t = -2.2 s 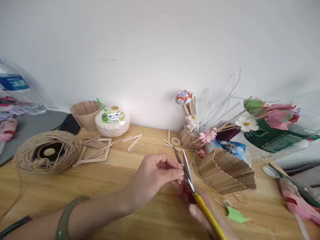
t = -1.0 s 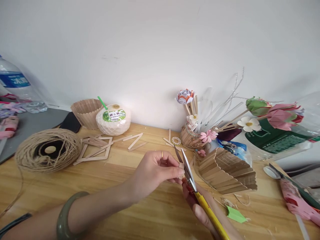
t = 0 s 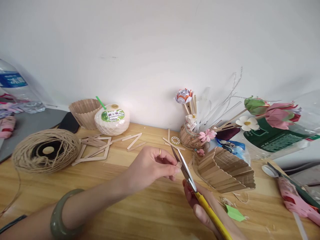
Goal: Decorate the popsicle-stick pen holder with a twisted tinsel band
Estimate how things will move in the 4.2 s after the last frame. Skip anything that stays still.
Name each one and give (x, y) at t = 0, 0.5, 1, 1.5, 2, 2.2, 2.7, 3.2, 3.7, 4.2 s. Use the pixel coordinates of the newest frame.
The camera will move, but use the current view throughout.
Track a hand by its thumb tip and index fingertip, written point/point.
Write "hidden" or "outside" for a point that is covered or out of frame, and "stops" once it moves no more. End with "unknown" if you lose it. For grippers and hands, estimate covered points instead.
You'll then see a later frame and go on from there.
scissors with yellow and red handles: (195, 193) (195, 192) (196, 188) (195, 189) (195, 190) (196, 190) (196, 191) (195, 191) (194, 191) (200, 182)
small popsicle-stick piece: (178, 166) (177, 165) (176, 159) (179, 163) (179, 164) (179, 164) (179, 164) (175, 162) (175, 161) (175, 156)
left hand: (182, 170)/(178, 171) (180, 170)/(178, 171) (178, 161)/(173, 158) (180, 164)/(173, 164) (179, 166)/(173, 165) (177, 167)/(174, 165) (180, 165)/(171, 160) (176, 160)/(165, 151) (175, 160)/(163, 151) (175, 154)/(170, 149)
right hand: (193, 208)/(187, 201) (194, 205)/(190, 202) (197, 198)/(191, 203) (197, 201)/(180, 186) (193, 204)/(180, 183) (195, 204)/(181, 188) (198, 205)/(187, 203) (195, 202)/(188, 201) (195, 204)/(190, 204) (197, 189)/(196, 201)

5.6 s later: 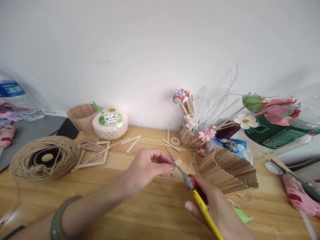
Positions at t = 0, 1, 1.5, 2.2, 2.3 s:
right hand: (180, 203)/(189, 197) (184, 200)/(189, 202) stops

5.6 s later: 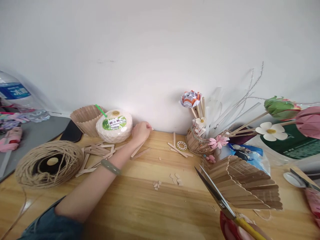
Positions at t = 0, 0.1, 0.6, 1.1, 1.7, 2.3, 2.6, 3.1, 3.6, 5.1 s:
scissors with yellow and red handles: hidden hidden hidden hidden (200, 176) (201, 181) (216, 187) (219, 186) (198, 190) (199, 190)
small popsicle-stick piece: (152, 129) (153, 129) (174, 155) (179, 164) (182, 158) (182, 167) (188, 176) (192, 179) (184, 163) (181, 163)
left hand: (152, 127)/(150, 127) (152, 128)/(150, 127) (173, 154)/(174, 156) (179, 166)/(179, 168) (181, 155)/(179, 158) (185, 168)/(185, 156) (188, 175)/(188, 162) (195, 180)/(190, 180) (186, 166)/(181, 166) (184, 167)/(181, 165)

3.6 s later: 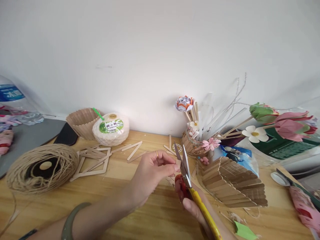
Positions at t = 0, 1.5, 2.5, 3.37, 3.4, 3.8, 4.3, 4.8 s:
small popsicle-stick piece: (178, 164) (175, 164) (173, 158) (176, 162) stops
left hand: (180, 166)/(176, 167) (178, 167)/(175, 166) (175, 159)/(172, 160) (177, 163)/(172, 160) (177, 163)/(172, 160) (177, 162)/(171, 161) (179, 162)/(173, 161) (180, 162)/(173, 162)
right hand: (182, 200)/(179, 199) (184, 200)/(184, 201) (183, 193)/(190, 203) (184, 200)/(181, 199) (184, 199)/(180, 199) (182, 199)/(179, 197) (192, 199)/(180, 203) (193, 195)/(183, 206)

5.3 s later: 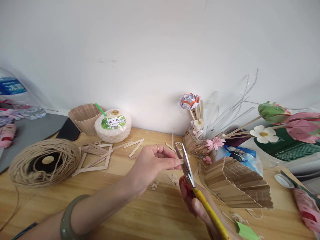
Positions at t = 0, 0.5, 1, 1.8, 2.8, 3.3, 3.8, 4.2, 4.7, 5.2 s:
scissors with yellow and red handles: (194, 188) (195, 188) (194, 188) (199, 181) (196, 180) (193, 187) stops
small popsicle-stick piece: (182, 161) (181, 161) (179, 160) (179, 159) (177, 155) (179, 158) (178, 160) (178, 160) (178, 160) (176, 161)
left hand: (184, 161)/(178, 160) (182, 160)/(177, 157) (181, 157)/(176, 158) (179, 155)/(176, 156) (180, 158)/(177, 153) (180, 159)/(175, 155) (180, 161)/(173, 159) (181, 160)/(174, 160) (181, 161)/(174, 159) (175, 153)/(176, 160)
right hand: (201, 197)/(191, 204) (189, 198)/(190, 201) (191, 199)/(185, 198) (194, 186)/(195, 200) (192, 187)/(190, 198) (185, 195)/(183, 193) (183, 195)/(180, 192) (188, 199)/(181, 195) (185, 196)/(184, 197) (184, 196)/(186, 199)

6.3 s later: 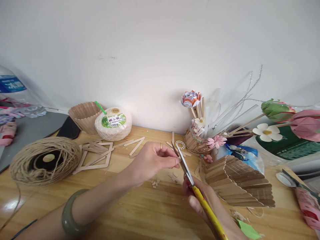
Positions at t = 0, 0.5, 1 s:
right hand: (186, 196)/(188, 199) (186, 197)/(191, 199) (186, 195)/(195, 202)

